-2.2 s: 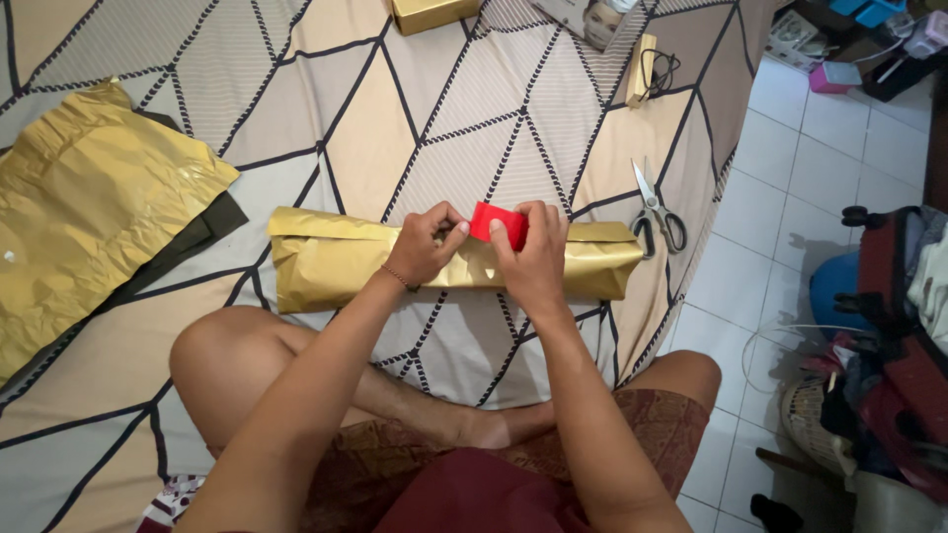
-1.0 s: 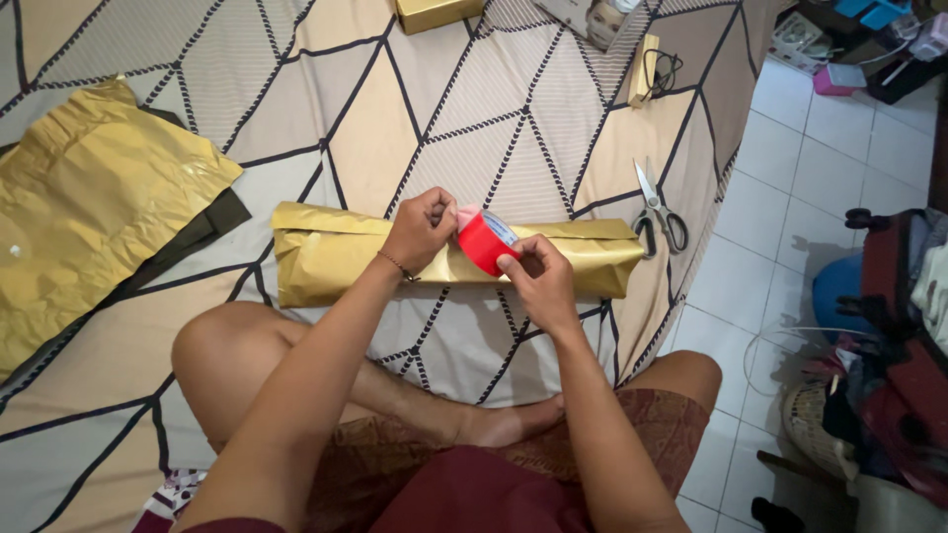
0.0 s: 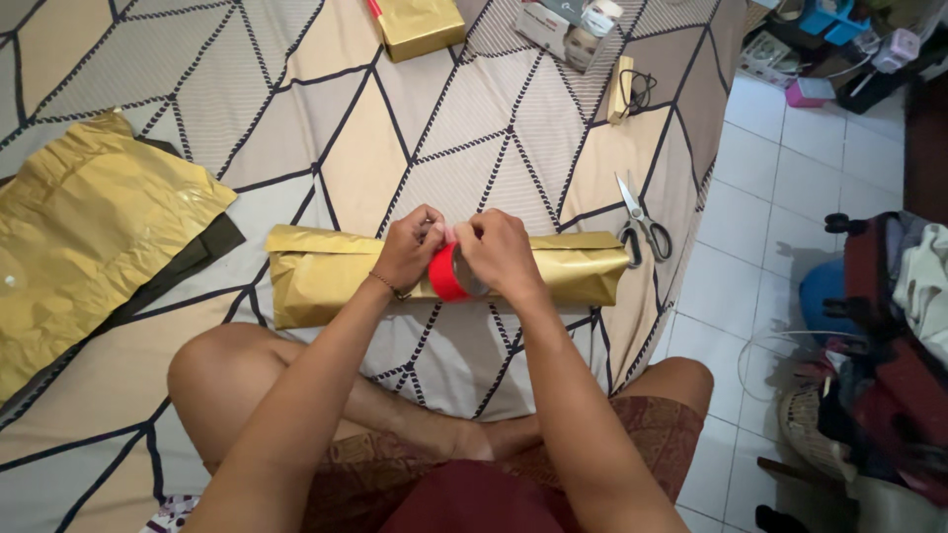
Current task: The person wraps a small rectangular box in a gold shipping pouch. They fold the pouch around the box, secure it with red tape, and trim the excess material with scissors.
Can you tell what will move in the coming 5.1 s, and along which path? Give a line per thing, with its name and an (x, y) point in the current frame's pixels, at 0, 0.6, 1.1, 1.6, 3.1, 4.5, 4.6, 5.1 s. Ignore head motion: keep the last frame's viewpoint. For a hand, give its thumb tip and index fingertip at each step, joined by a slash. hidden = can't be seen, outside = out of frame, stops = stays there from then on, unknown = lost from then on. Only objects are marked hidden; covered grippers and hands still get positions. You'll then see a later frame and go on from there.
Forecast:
red tape roll: (455, 272) (443, 239) (456, 250) stops
left hand: (441, 224)/(441, 228) (428, 219)/(446, 207) (460, 249)/(440, 203) (462, 247)/(451, 204) (460, 247)/(451, 204) (458, 243)/(452, 198) stops
right hand: (455, 225)/(467, 235) (455, 206)/(460, 209) (468, 206)/(475, 209) (471, 203)/(477, 207) (471, 196)/(476, 203) (650, 193)/(647, 196) (660, 225)/(673, 224) (641, 260)/(669, 240)

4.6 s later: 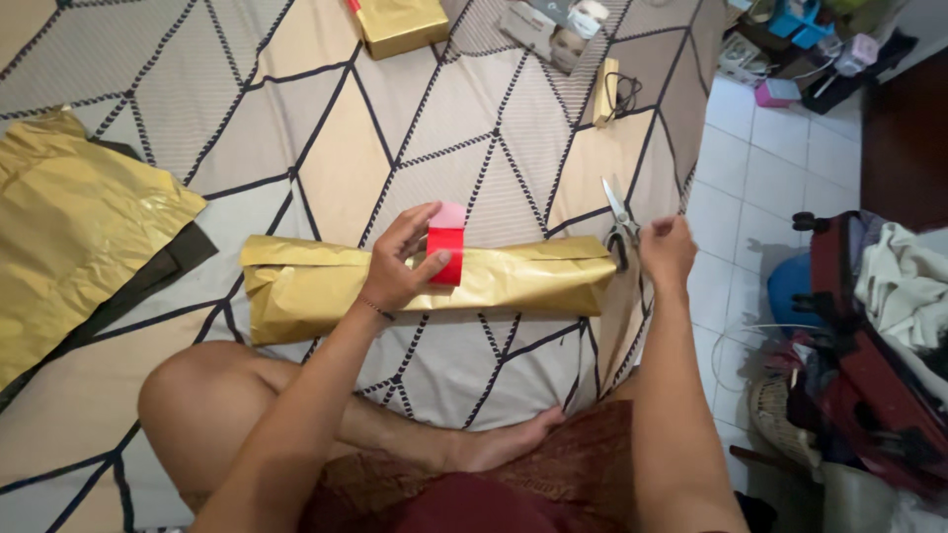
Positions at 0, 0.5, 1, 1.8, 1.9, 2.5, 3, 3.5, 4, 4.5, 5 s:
red tape roll: (443, 256) (444, 257) (434, 259) stops
gray-handled scissors: (622, 225) (636, 237) (545, 238) (522, 227) (528, 227) (511, 230) (510, 230) (530, 226) (516, 228) (508, 227) (528, 225)
right hand: (645, 225)/(658, 224) (627, 261)/(654, 239) (569, 272)/(556, 233) (551, 258)/(526, 230) (558, 260)/(531, 232) (534, 260)/(510, 232) (537, 258)/(511, 229) (549, 257)/(522, 224) (533, 257)/(508, 236) (526, 256)/(500, 233) (536, 254)/(516, 224)

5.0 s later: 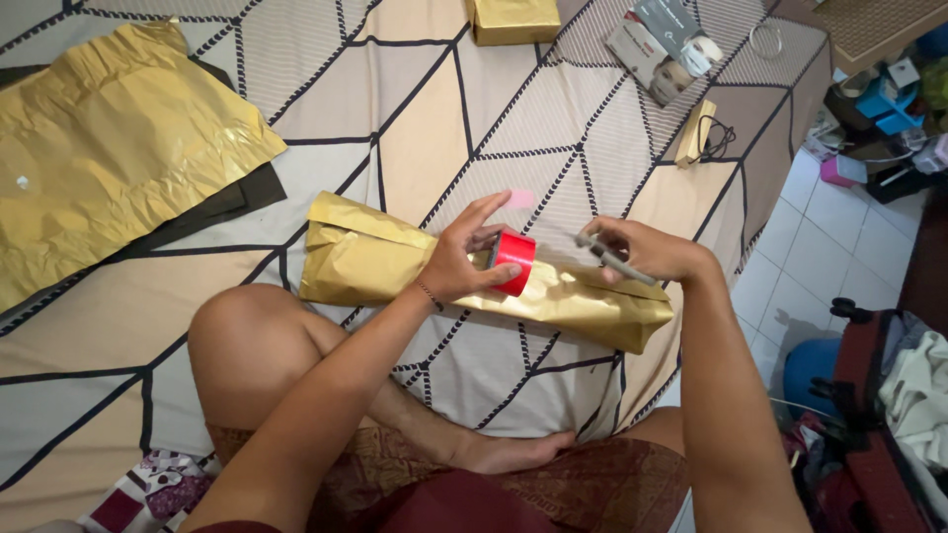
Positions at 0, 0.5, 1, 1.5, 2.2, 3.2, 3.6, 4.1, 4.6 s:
red tape roll: (511, 264) (507, 263) (643, 210) (650, 219) stops
gray-handled scissors: (598, 252) (595, 225) stops
small piece of red tape: (520, 198) (516, 195) (514, 199) (515, 205) (511, 225) (491, 252) (493, 260) stops
left hand: (518, 271)/(508, 194) (515, 269)/(501, 192) (512, 264)/(500, 196) (504, 254)/(504, 200) (490, 261)/(501, 216) (467, 233)/(472, 217) (490, 257)/(475, 254) stops
right hand: (597, 282)/(583, 247) (552, 268)/(562, 215) (622, 223)/(675, 185) (577, 274)/(585, 265) (528, 243)/(530, 235) (507, 258)/(514, 255) (505, 262)/(513, 260) (505, 259)/(514, 258) (500, 257)/(536, 245)

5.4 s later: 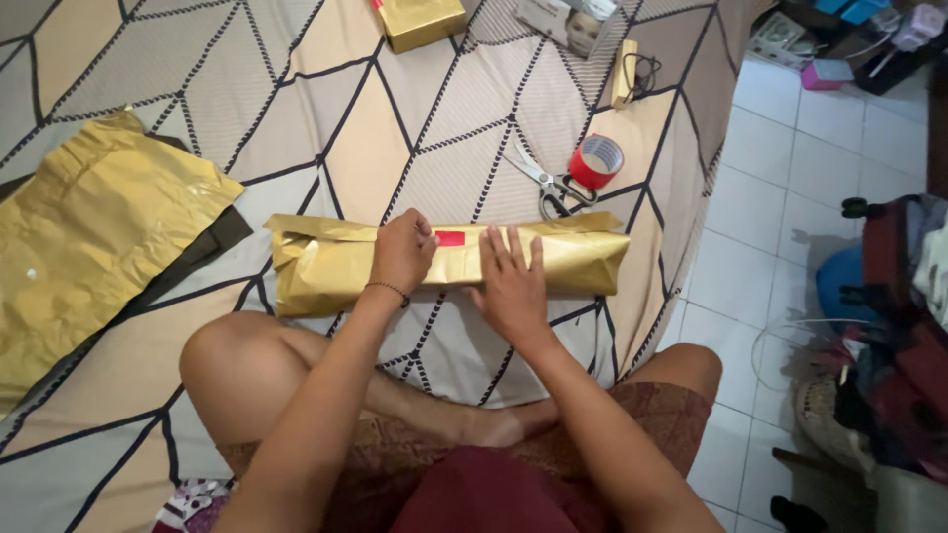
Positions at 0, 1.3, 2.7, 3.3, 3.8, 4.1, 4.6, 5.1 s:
long box wrapped in gold pouch: (447, 261) (445, 279) (602, 139) (458, 153) (464, 222) (510, 151) (528, 222) (505, 290)
left hand: (435, 239)/(426, 233) (516, 307)/(520, 238) (559, 214)/(527, 116) (453, 156)/(454, 148) (462, 211)/(446, 193) (492, 222)/(470, 141) (484, 288)/(472, 210) (467, 281)/(475, 239)
right hand: (467, 291)/(485, 233) (613, 251)/(600, 254) (558, 267)/(581, 217) (494, 272)/(512, 220) (494, 255)/(491, 249) (498, 251)/(529, 176) (490, 290)/(499, 251) (525, 289)/(528, 258)

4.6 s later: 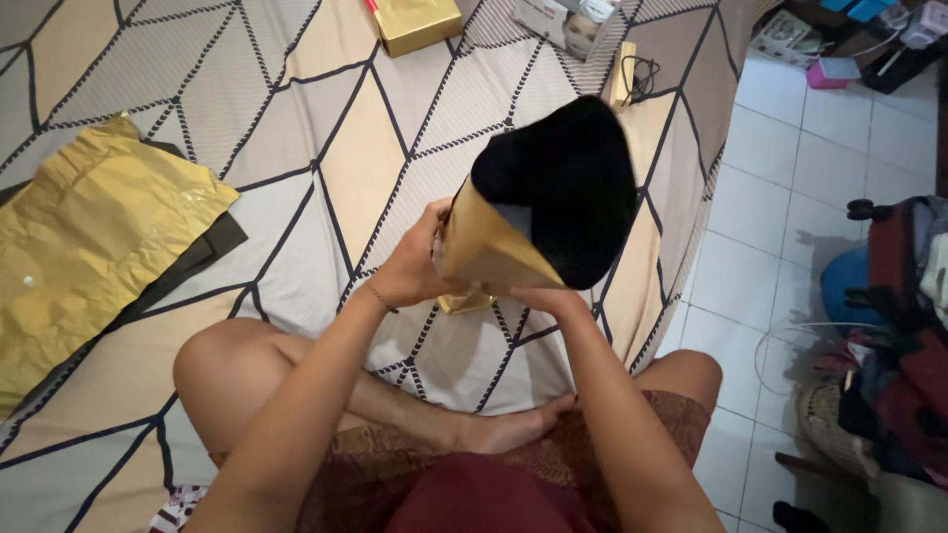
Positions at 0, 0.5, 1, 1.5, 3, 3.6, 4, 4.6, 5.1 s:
long box wrapped in gold pouch: (518, 222) (496, 293) (488, 284) (478, 274) (511, 287) (533, 280) (517, 282) (522, 280) (530, 224)
left hand: (473, 289)/(461, 210) (457, 283)/(464, 240) (459, 292)/(473, 257) (478, 309)/(480, 254) (475, 309)/(472, 234) (478, 303)/(486, 251) (482, 306)/(484, 243) (488, 289)/(479, 233) (489, 282)/(489, 224)
right hand: (484, 290)/(493, 251) (519, 289)/(522, 257) (517, 292)/(518, 267) (512, 312)/(523, 274) (574, 204)/(567, 218) (654, 205)/(646, 188) (542, 256)/(528, 240) (508, 290)/(503, 252) (514, 296)/(539, 247)

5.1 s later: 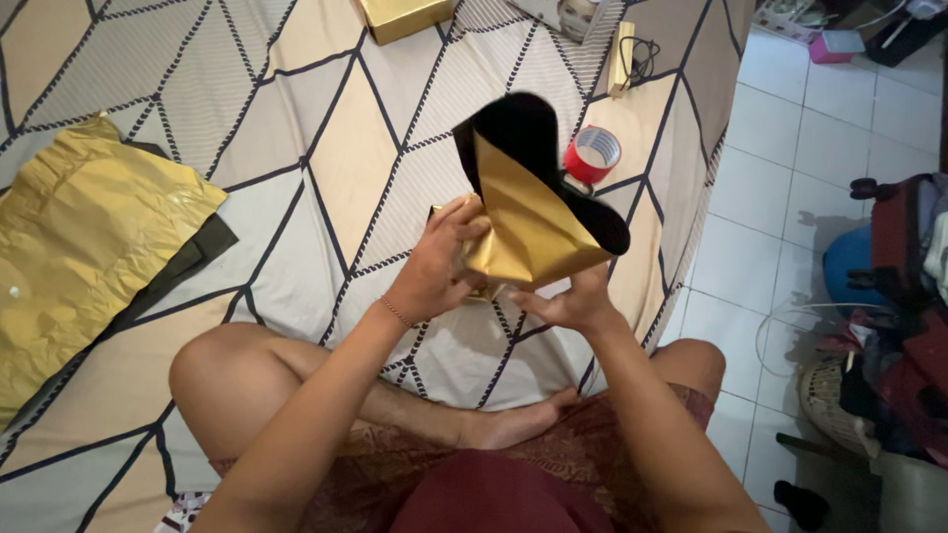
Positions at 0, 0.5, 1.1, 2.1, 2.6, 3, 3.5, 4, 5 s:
long box wrapped in gold pouch: (526, 219) (527, 250) (526, 266) (531, 222) (504, 175) (529, 202) (501, 230) (513, 234) (406, 246)
left hand: (485, 280)/(483, 221) (491, 288)/(484, 240) (494, 293)/(494, 255) (526, 277)/(466, 218) (519, 240)/(443, 181) (504, 283)/(469, 204) (472, 284)/(463, 208) (489, 280)/(457, 180) (462, 271)/(452, 192)
right hand: (512, 295)/(536, 243) (706, 183)/(655, 174) (566, 231)/(589, 145) (545, 223)/(596, 140) (677, 252)/(684, 231) (498, 278)/(531, 227) (497, 278)/(517, 226) (488, 284)/(502, 237) (552, 258)/(555, 252)

